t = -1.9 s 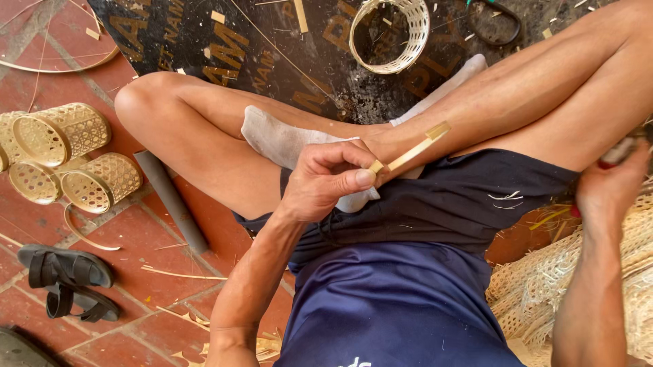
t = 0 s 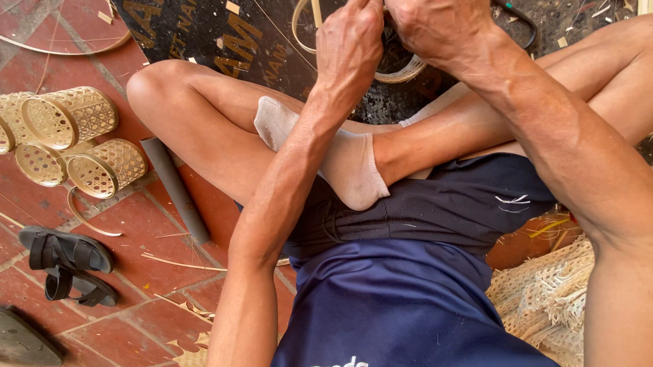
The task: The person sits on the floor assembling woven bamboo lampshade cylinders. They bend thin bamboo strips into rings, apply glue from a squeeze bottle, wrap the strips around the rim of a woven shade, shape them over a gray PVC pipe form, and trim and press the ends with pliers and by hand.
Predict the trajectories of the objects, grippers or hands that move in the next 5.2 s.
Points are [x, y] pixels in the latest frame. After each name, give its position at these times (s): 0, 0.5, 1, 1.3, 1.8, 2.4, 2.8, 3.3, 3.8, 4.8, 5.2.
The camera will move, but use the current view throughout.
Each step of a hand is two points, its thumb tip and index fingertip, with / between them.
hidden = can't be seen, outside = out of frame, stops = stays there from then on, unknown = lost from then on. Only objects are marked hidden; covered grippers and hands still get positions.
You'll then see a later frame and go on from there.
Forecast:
thin bamboo strip: [297, 22] hidden hidden hidden [292, 1] [414, 32] [397, 9] [397, 4] [396, 1] [394, 5] [393, 10]
woven bamboo lampshade cylinder: [398, 56] [408, 21] [403, 45] [401, 38] [398, 34] [398, 34] [402, 36] [400, 33] [399, 30] [394, 29] [392, 32]
left hand: [364, 13]/[371, 3] [384, 24]/outside [377, 33]/[379, 9] [378, 9]/[365, 5] [337, 52]/[335, 33] [383, 124]/[393, 108] [383, 105]/[392, 84] [390, 94]/[397, 72] [386, 83]/[394, 69] [383, 78]/[396, 52] [389, 84]/[399, 50]

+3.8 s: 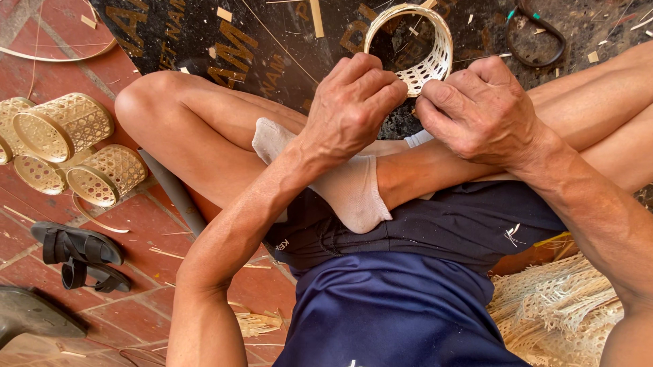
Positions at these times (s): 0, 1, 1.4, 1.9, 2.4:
left hand: [393, 100]/[402, 86] [390, 93]/[405, 68] [397, 101]/[409, 68] [388, 110]/[390, 98] [380, 32]/[383, 12]
right hand: [430, 111]/[428, 103] [417, 102]/[415, 91] [433, 98]/[428, 97] [419, 83]/[412, 77] [442, 16]/[448, 32]

